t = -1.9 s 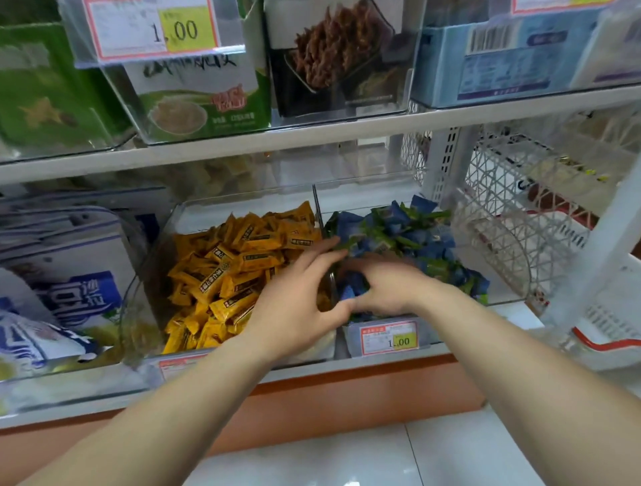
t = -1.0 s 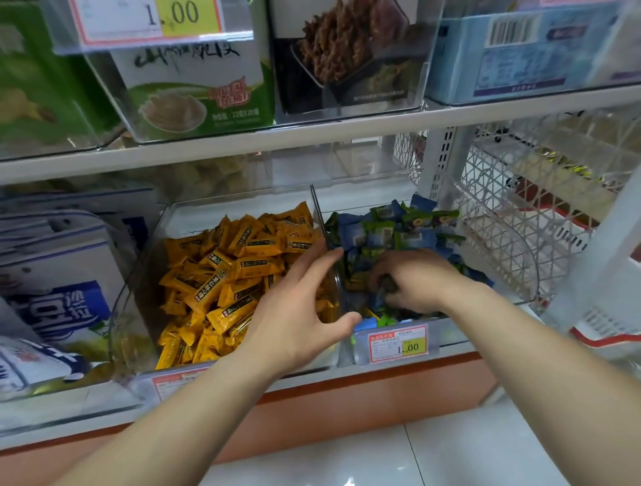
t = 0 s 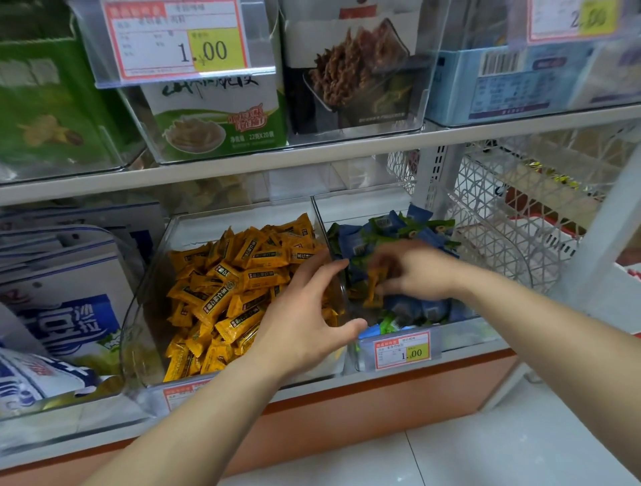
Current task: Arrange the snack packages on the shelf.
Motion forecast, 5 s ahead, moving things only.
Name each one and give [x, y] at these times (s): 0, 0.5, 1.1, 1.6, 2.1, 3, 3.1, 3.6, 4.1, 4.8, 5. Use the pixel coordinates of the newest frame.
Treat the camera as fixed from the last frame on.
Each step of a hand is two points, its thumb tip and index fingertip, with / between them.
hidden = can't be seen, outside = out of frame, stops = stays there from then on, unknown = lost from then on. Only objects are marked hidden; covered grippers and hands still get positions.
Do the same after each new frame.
yellow wrapped snack: [376, 286] [313, 258] [310, 274] [311, 270] [351, 238] hidden hidden hidden hidden hidden hidden
yellow wrapped snack: hidden hidden [354, 291] [371, 283] [371, 261] hidden hidden hidden hidden hidden hidden
yellow wrapped snack: hidden hidden hidden hidden hidden hidden [363, 298] [367, 299] [364, 246] hidden hidden
left hand: [367, 322]/[351, 256] [316, 260]/[311, 242] [315, 275]/[313, 260] [315, 272]/[312, 257] [350, 240]/[347, 230] [357, 280]/[335, 256] [353, 280]/[334, 254] [353, 279]/[334, 253] [365, 253]/[357, 233] [351, 294]/[335, 283] [352, 293]/[337, 285]
right hand: [376, 294]/[371, 275] [360, 280]/[347, 277] [352, 296]/[348, 288] [362, 275]/[355, 274] [372, 238]/[370, 231] [371, 282]/[366, 289] [365, 273]/[362, 273] [357, 298]/[359, 297] [377, 225]/[372, 231] [346, 301]/[350, 300] [349, 301]/[348, 300]

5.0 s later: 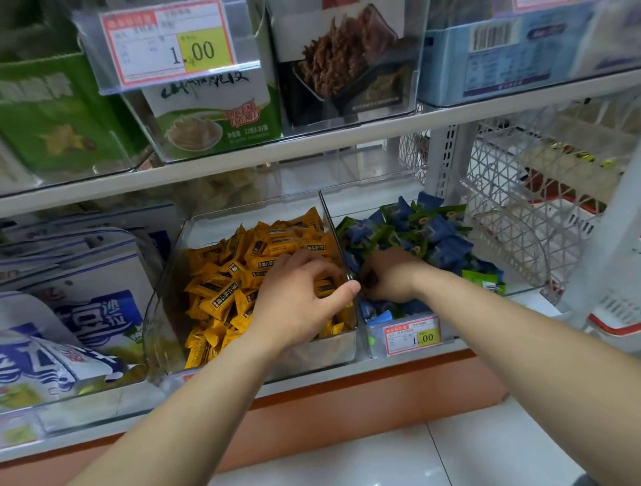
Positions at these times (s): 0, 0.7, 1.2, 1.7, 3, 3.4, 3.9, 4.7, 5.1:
yellow wrapped snack: hidden hidden hidden hidden [361, 270] [360, 247] hidden hidden hidden
small bunch of yellow wrapped snacks: hidden hidden hidden hidden hidden hidden hidden [346, 250] [356, 241]
left hand: [357, 280]/[344, 274] [311, 238]/[298, 212] [366, 273]/[338, 236] [365, 274]/[339, 238] [369, 278]/[338, 233] [367, 270]/[342, 222] [323, 232]/[299, 203] [361, 263]/[336, 231] [363, 263]/[337, 229]
right hand: [360, 291]/[359, 291] [427, 240]/[423, 248] [375, 265]/[363, 239] [369, 300]/[359, 286] [355, 273]/[355, 274] [363, 241]/[366, 241] [352, 224]/[345, 221] [343, 256]/[339, 234] [344, 264]/[342, 255]

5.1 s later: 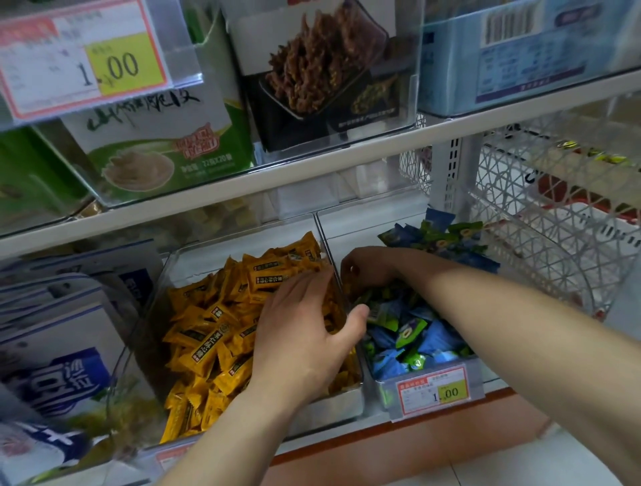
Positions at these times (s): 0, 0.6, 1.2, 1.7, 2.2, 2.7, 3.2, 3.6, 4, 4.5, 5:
small bunch of yellow wrapped snacks: [357, 268] [383, 249] [268, 231] hidden hidden hidden hidden hidden hidden hidden hidden
yellow wrapped snack: hidden hidden hidden [371, 292] [386, 283] [402, 274] hidden hidden hidden hidden hidden
yellow wrapped snack: hidden hidden hidden hidden hidden hidden hidden hidden hidden [384, 275] [345, 272]
left hand: [365, 304]/[334, 260] [399, 277]/[349, 215] [285, 237]/[271, 204] [363, 308]/[333, 269] [368, 315]/[334, 268] [392, 292]/[360, 242] [254, 275]/[220, 254] [369, 314]/[340, 268] [371, 319]/[339, 270] [376, 325]/[339, 269] [364, 268]/[345, 238]
right hand: [347, 292]/[343, 282] [366, 232]/[378, 226] [415, 297]/[407, 280] [382, 269]/[363, 262] [359, 277]/[356, 279] [406, 246]/[415, 244] [427, 288]/[424, 283] [447, 306]/[441, 276] [388, 266]/[381, 268] [378, 279]/[368, 265] [345, 246]/[350, 246]

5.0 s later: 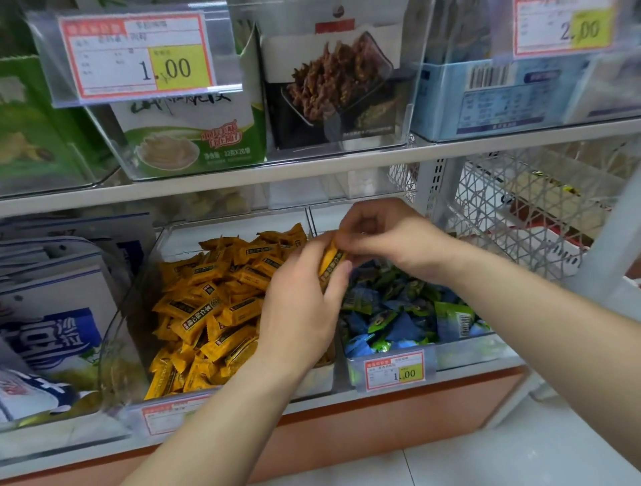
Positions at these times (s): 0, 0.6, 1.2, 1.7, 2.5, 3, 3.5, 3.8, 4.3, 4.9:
yellow wrapped snack: [332, 263] [301, 265] [301, 267] [304, 266] [266, 233] hidden hidden hidden hidden hidden
yellow wrapped snack: hidden hidden hidden [354, 246] [260, 222] hidden hidden hidden hidden hidden
left hand: [348, 260]/[335, 233] [313, 259]/[300, 241] [312, 262]/[297, 240] [317, 267]/[307, 247] [279, 228]/[268, 208] [386, 261]/[380, 237] [472, 294]/[458, 258] [431, 284]/[413, 266] [455, 271]/[450, 258] [414, 278]/[403, 274]
right hand: [334, 239]/[339, 240] [334, 294]/[354, 297] [333, 272]/[351, 274] [354, 239]/[352, 233] [377, 290]/[376, 283] [469, 271]/[460, 257] [477, 287]/[487, 240] stops

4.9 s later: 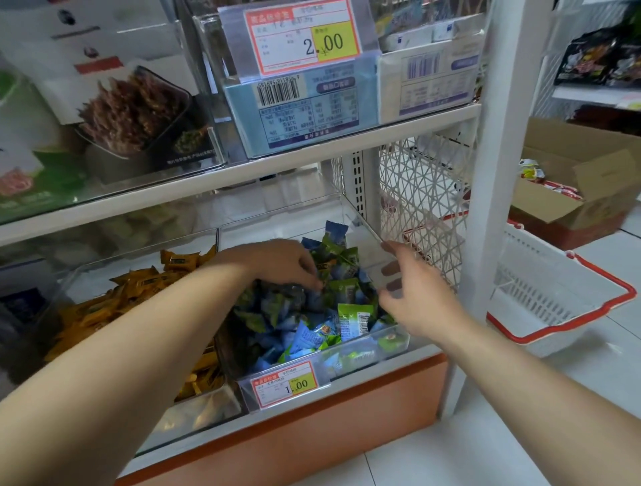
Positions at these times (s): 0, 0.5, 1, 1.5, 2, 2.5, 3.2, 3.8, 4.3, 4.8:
yellow wrapped snack: hidden hidden hidden [371, 240] [396, 242] [401, 245] [380, 232] [419, 235] [420, 240] [419, 241]
yellow wrapped snack: hidden hidden hidden hidden hidden hidden [361, 239] [400, 227] [398, 234] [397, 236]
left hand: [322, 284]/[317, 281] [331, 269]/[331, 262] [319, 269]/[323, 265] [351, 225]/[355, 227] [330, 281]/[324, 269] [327, 284]/[323, 276] [351, 213]/[350, 221] [340, 254]/[345, 249] [346, 282]/[346, 261] [348, 270]/[350, 258]
right hand: [376, 287]/[382, 240] [377, 287]/[383, 239] [376, 289]/[384, 238] [379, 239]/[374, 228] [398, 239]/[393, 228] [392, 248]/[393, 230] [374, 233]/[371, 225] [398, 235]/[407, 226] [398, 242]/[408, 233] [397, 245]/[405, 235]

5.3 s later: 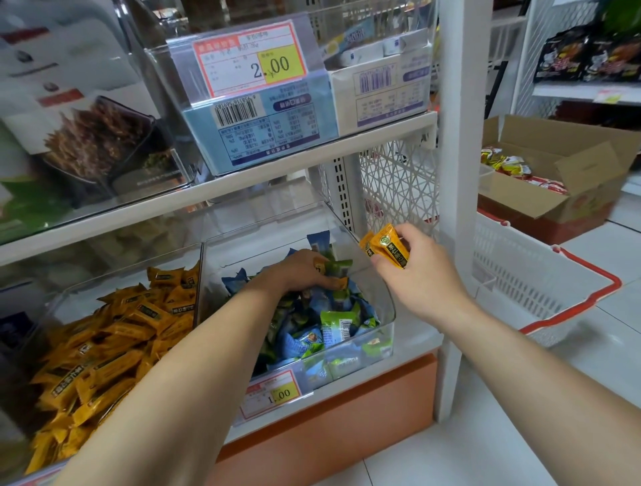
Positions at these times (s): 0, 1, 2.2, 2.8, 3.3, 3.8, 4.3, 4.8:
yellow wrapped snack: [392, 246] [280, 268] hidden hidden hidden hidden hidden hidden
yellow wrapped snack: [370, 243] [261, 274] hidden hidden hidden hidden hidden hidden
yellow wrapped snack: [322, 267] [240, 305] hidden hidden hidden hidden hidden hidden
yellow wrapped snack: hidden hidden hidden hidden hidden [334, 301] [329, 285] [295, 255]
left hand: [345, 286]/[339, 277] [232, 279]/[232, 277] [218, 312]/[225, 291] [352, 275]/[335, 283] [340, 294]/[343, 287] [328, 274]/[329, 272] [337, 301]/[345, 290] [295, 255]/[302, 245]
right hand: [371, 251]/[378, 242] [259, 271]/[256, 270] [323, 261]/[319, 248] [363, 290]/[361, 255] [363, 288]/[361, 251] [361, 292]/[362, 252] [362, 293]/[363, 253] [351, 274]/[358, 230]

